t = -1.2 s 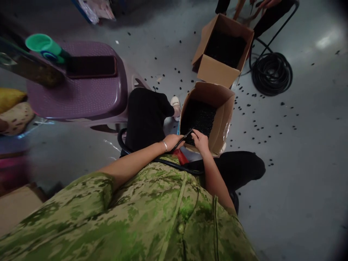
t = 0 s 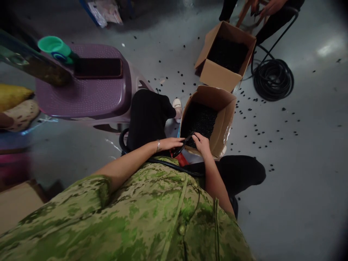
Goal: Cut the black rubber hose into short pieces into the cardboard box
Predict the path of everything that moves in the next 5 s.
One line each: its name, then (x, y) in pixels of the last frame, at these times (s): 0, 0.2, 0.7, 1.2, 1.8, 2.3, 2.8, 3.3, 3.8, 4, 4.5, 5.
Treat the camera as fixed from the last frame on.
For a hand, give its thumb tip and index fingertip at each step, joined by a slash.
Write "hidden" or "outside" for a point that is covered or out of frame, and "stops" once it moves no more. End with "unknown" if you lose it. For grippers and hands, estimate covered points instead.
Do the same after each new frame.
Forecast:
left hand: (184, 144)/(186, 140) (187, 146)/(188, 141) (182, 151)/(187, 143) (185, 151)/(188, 140) (184, 153)/(187, 140) (182, 153)/(187, 139) unknown

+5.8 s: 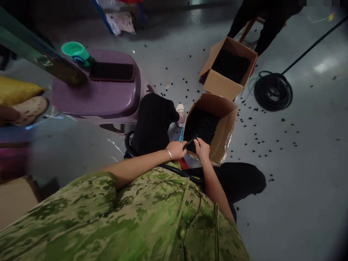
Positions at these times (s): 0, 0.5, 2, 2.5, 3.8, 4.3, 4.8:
left hand: (186, 149)/(187, 146) (183, 151)/(187, 145) (185, 149)/(191, 136) (184, 148)/(192, 135) (183, 153)/(191, 146) (180, 155)/(191, 147) (181, 157)/(191, 148)
right hand: (195, 140)/(195, 138) (195, 140)/(195, 137) (202, 143)/(200, 137) (201, 143)/(200, 137) (198, 141)/(196, 137) stops

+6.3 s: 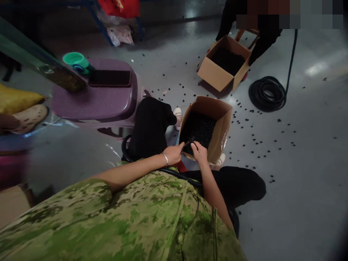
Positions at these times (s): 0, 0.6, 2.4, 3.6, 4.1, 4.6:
left hand: (179, 154)/(184, 143) (180, 154)/(184, 143) (183, 152)/(183, 151) (181, 154)/(185, 149) (179, 156)/(187, 148) (180, 156)/(187, 145)

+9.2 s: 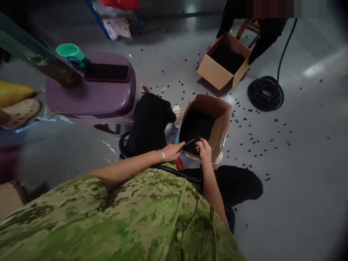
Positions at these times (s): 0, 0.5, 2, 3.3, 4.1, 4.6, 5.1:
small dark scissors: (196, 140) (194, 141) (193, 142) (192, 146) (199, 142) stops
right hand: (199, 142)/(198, 138) (196, 143)/(194, 141) (194, 144)/(193, 141) (192, 147)/(190, 147) (200, 143)/(200, 142) (199, 142)/(197, 141) (201, 142)/(199, 143)

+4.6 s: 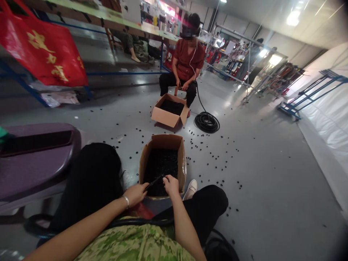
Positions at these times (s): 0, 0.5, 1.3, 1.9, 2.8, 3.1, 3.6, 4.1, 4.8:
small dark scissors: (163, 177) (163, 177) (160, 180) (160, 179) (160, 179) (160, 178) (159, 181) (155, 185) (159, 184)
left hand: (146, 191)/(150, 187) (143, 195)/(150, 185) (143, 202)/(151, 187) (144, 202)/(152, 187) (143, 202)/(151, 186) (143, 202)/(151, 185) (143, 202)/(151, 185) (144, 203)/(153, 189) (147, 196)/(152, 189)
right hand: (165, 178)/(164, 177) (166, 177)/(165, 179) (161, 179)/(160, 180) (161, 180)/(160, 180) (161, 179)/(160, 178) (161, 179)/(160, 179) (159, 182)/(157, 184) (156, 184)/(156, 193) (160, 181)/(160, 189)

